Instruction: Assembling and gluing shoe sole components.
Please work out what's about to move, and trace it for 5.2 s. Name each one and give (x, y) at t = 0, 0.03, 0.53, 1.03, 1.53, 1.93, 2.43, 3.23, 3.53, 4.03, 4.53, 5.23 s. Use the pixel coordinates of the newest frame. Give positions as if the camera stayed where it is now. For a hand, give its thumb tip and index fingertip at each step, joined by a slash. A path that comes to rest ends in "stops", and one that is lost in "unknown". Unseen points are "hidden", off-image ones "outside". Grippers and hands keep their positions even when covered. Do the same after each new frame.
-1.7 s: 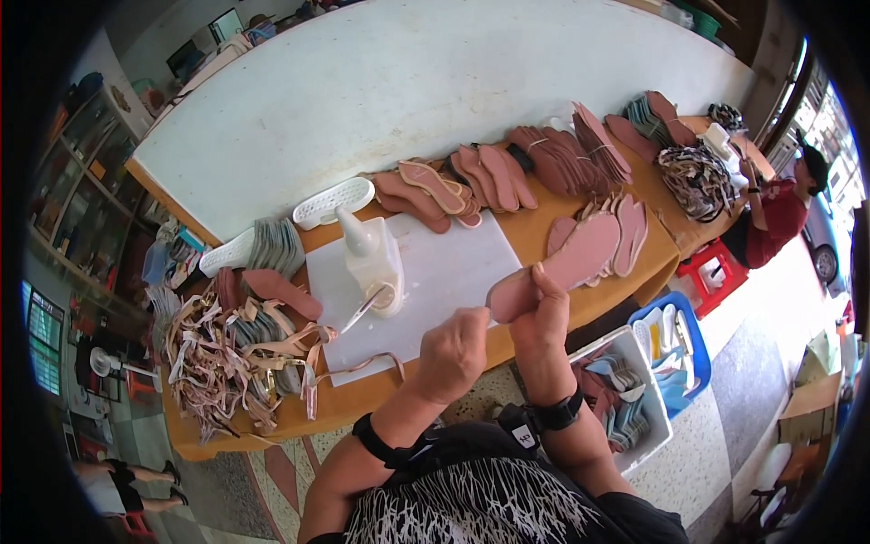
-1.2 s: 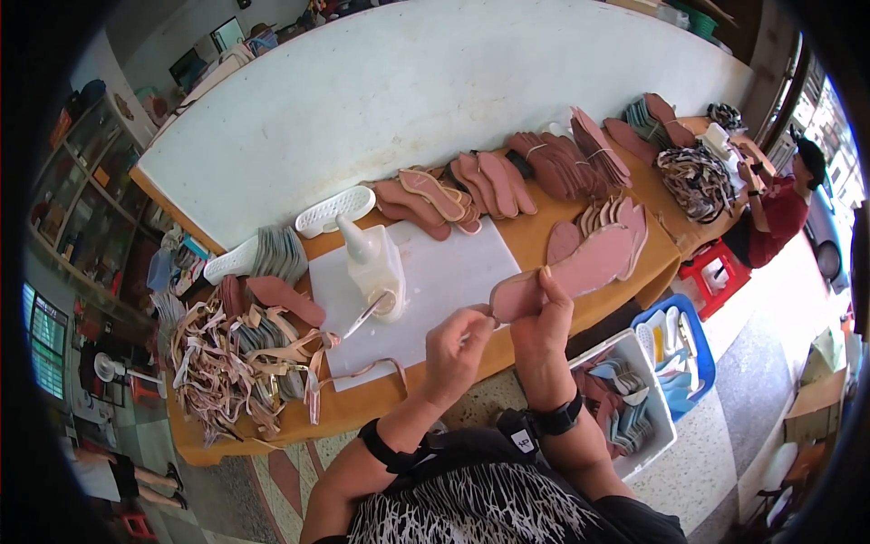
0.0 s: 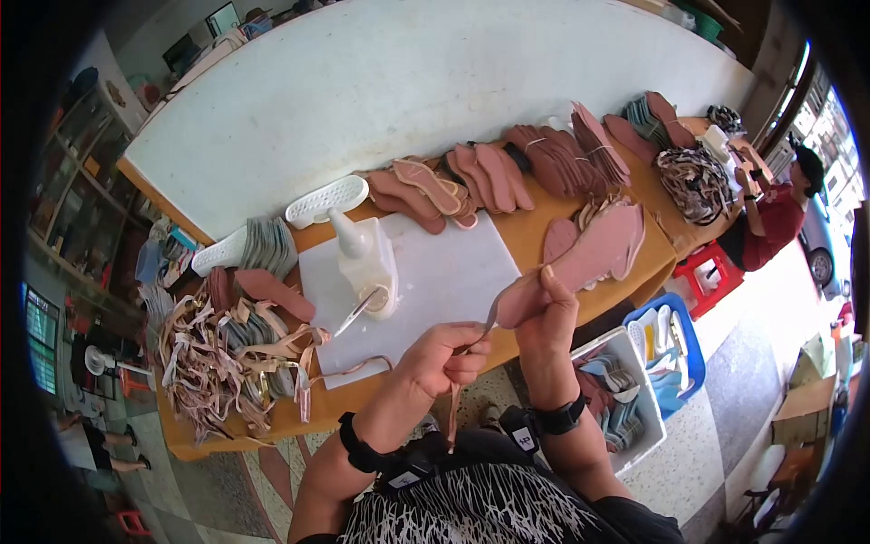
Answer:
pink insole: (568, 268) (567, 268) (558, 272) (560, 267) (489, 265) (496, 325) (471, 336) (450, 335) (455, 330) (462, 330) (461, 335) (485, 319)
tan edging strip: (459, 367) (460, 367) (481, 353) (491, 320) (441, 279) (433, 311) (437, 294) (451, 270) (447, 294) (457, 292) (471, 289) (477, 292)
left hand: (479, 325)/(484, 334) (480, 326)/(485, 334) (488, 312)/(487, 315) (494, 305)/(495, 309) (444, 280)/(439, 278) (441, 290)/(443, 292) (439, 284)/(439, 286) (450, 273)/(445, 272) (452, 288)/(454, 285) (444, 301)/(445, 292) (461, 302)/(460, 296) (465, 297)/(468, 299)
right hand: (548, 269)/(542, 269) (548, 269)/(542, 269) (547, 266)/(541, 265) (546, 264)/(538, 262) (479, 321)/(488, 294) (469, 307)/(466, 300) (466, 286)/(464, 275) (465, 264)/(463, 258) (473, 260)/(471, 260) (488, 257)/(485, 257) (498, 260)/(493, 258) (500, 273)/(499, 271)

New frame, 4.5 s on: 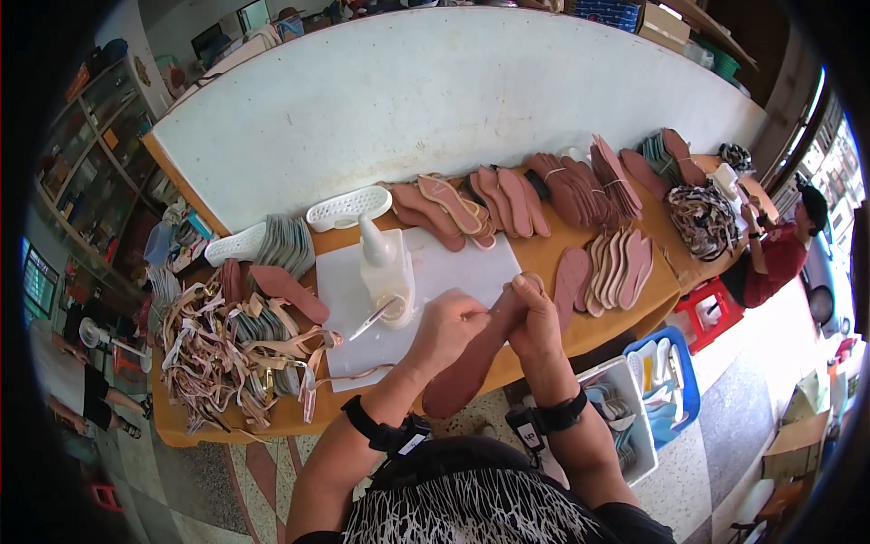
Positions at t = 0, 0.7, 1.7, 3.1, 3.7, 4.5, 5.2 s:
pink insole: (480, 348) (504, 335) (505, 329) (516, 334) (517, 329) (515, 327) (500, 327)
tan edging strip: (493, 306) (500, 309) (493, 313) (496, 325) (493, 323) (499, 314) hidden
left hand: (484, 317)/(483, 311) (489, 312)/(491, 314) (480, 319)/(481, 322) (489, 324)/(487, 328) (479, 330)/(473, 336) (493, 322)/(484, 315) (476, 313)/(468, 318)
right hand: (521, 280)/(516, 278) (522, 292)/(520, 291) (525, 286)/(528, 283) (541, 289)/(540, 287) (549, 280)/(544, 281) (547, 278)/(540, 279) (540, 279)/(506, 278)

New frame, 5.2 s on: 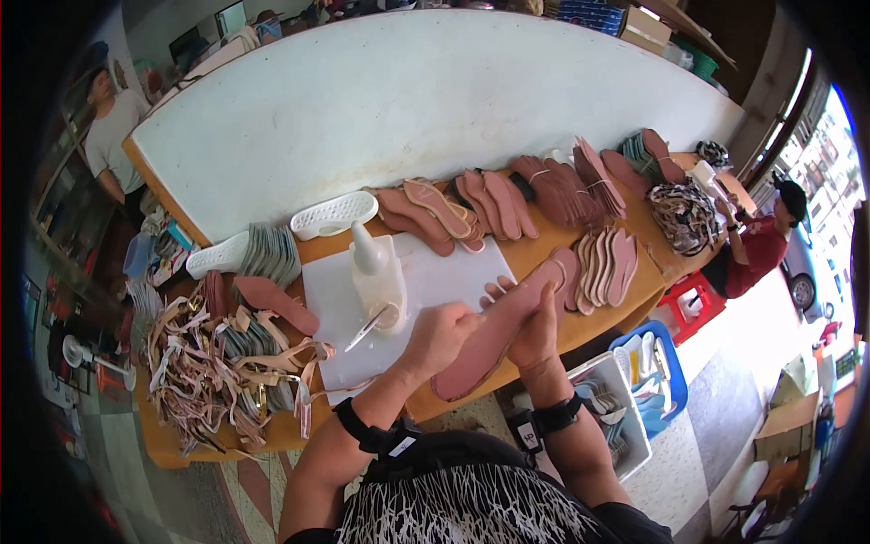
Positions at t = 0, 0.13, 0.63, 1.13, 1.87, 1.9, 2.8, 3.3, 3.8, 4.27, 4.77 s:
pink insole: (499, 329) (498, 329) (484, 331) (419, 322) (565, 271) (561, 269) (621, 269) (624, 269) (625, 273) (628, 271) (626, 262)
left hand: (479, 317)/(470, 323) (477, 323)/(466, 326) (453, 344)/(444, 345) (399, 323)/(392, 321) (319, 370)/(319, 363) (316, 378)/(314, 368) (291, 421)/(294, 421) (310, 411)/(312, 417) (320, 410)/(321, 414) (323, 413)/(321, 415) (322, 428)/(319, 429)
right hand: (541, 281)/(506, 281) (534, 287)/(506, 286) (479, 309)/(483, 301) (453, 285)/(451, 271) (578, 313)/(578, 308) (576, 311)/(576, 306) (553, 262)/(559, 265) (605, 298)/(612, 305) (604, 304)/(607, 310) (621, 303)/(622, 304) (562, 294)/(569, 298)

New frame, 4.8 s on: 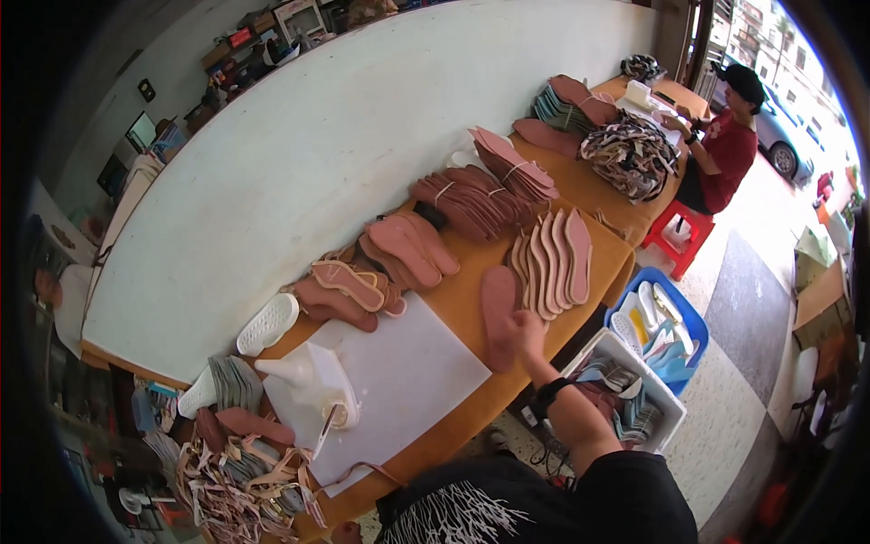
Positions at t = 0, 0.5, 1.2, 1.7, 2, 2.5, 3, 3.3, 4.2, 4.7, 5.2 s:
tan edging strip: hidden hidden hidden hidden hidden hidden (194, 527) (186, 534) (177, 512) (207, 524) (213, 513)
reddish-brown insole: (518, 299) (532, 298) (504, 320) stops
left hand: (341, 514)/(340, 515) (372, 530)/(372, 530) (273, 533)/(275, 533) (247, 498)/(255, 504) (250, 497)/(255, 498) (201, 498)/(203, 499) (168, 504)/(172, 505) (159, 517)/(158, 514) (151, 491)/(142, 485) (188, 500)/(187, 498) (197, 510)/(199, 510)
right hand: (506, 318)/(517, 316) (505, 319)/(519, 315) (495, 344)/(495, 351) (468, 336)/(470, 333) (421, 376)/(424, 367) (430, 399)/(430, 387) (393, 423)/(397, 407) (376, 436)/(383, 419) (361, 452)/(365, 438) (379, 440)/(387, 424) (407, 436)/(418, 418)

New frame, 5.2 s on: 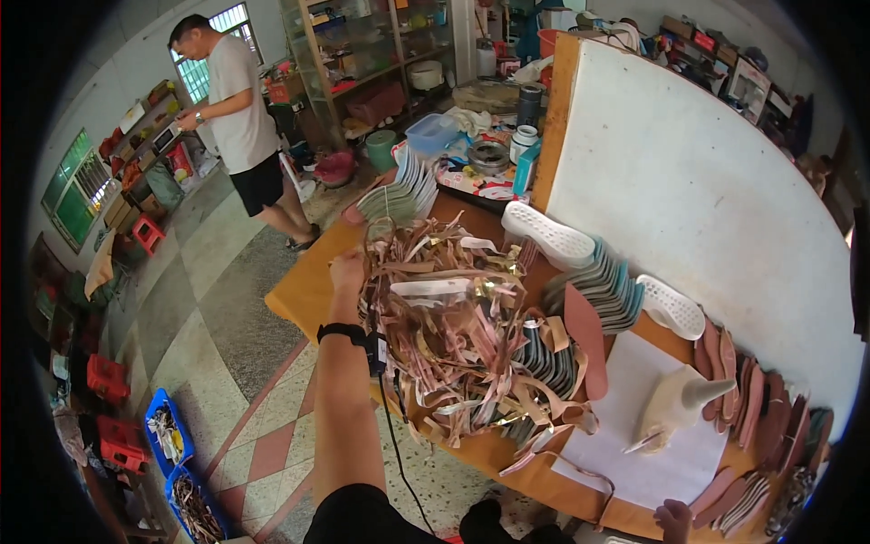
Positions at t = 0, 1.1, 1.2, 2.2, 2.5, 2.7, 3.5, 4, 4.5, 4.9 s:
tan edging strip: (367, 279) (341, 250) (339, 245) (716, 500) (715, 507) (709, 522) (715, 528) (714, 526) (712, 538) (716, 526)
left hand: (359, 255)/(357, 254) (336, 226)/(339, 225) (327, 218)/(329, 216) (720, 504)/(730, 496) (708, 509)/(719, 497) (712, 513)/(711, 510) (743, 480)/(737, 489) (763, 465)/(755, 473) (710, 539)/(699, 543) (703, 532)/(697, 536)
right hand: (662, 506)/(665, 499) (647, 504)/(650, 495) (645, 502)/(648, 493) (696, 503)/(714, 479) (709, 516)/(701, 510) (704, 530)/(695, 529) outside outside (723, 526)/(732, 514) (722, 520)/(730, 505)

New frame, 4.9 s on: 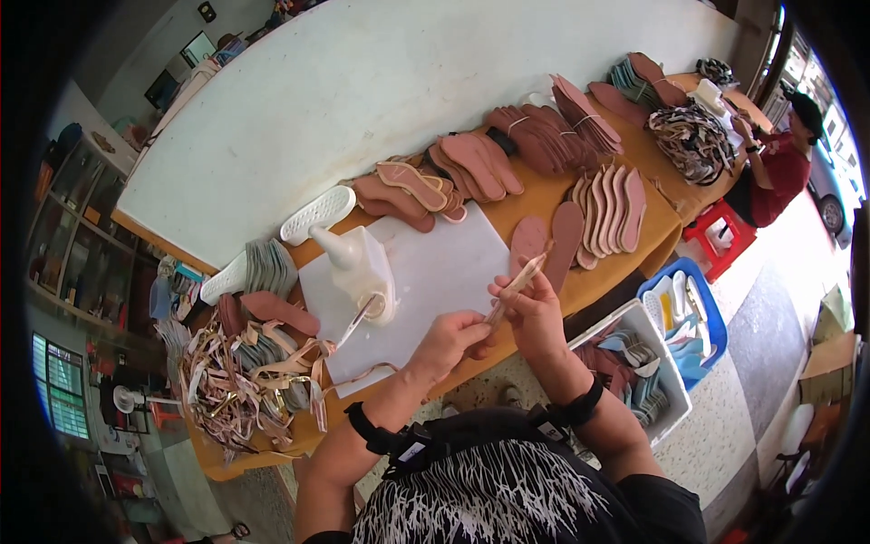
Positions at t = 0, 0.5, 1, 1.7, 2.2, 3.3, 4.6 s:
tan edging strip: (503, 302) (475, 347) (431, 380) (364, 372) (364, 372) (364, 372) hidden
tan edging strip: hidden hidden hidden hidden (190, 381) (159, 369) (273, 388)
left hand: (487, 324)/(492, 332) (416, 395)/(417, 400) (360, 431)/(361, 432) (252, 402)/(249, 401) (196, 379)/(197, 385) (148, 369)/(148, 370) (283, 386)/(284, 376)
right hand: (507, 289)/(520, 260) (550, 280)/(543, 277) (516, 302)/(513, 301) (487, 300)/(488, 299) (543, 270)/(537, 272) (471, 290)/(471, 289) (273, 375)/(273, 369)

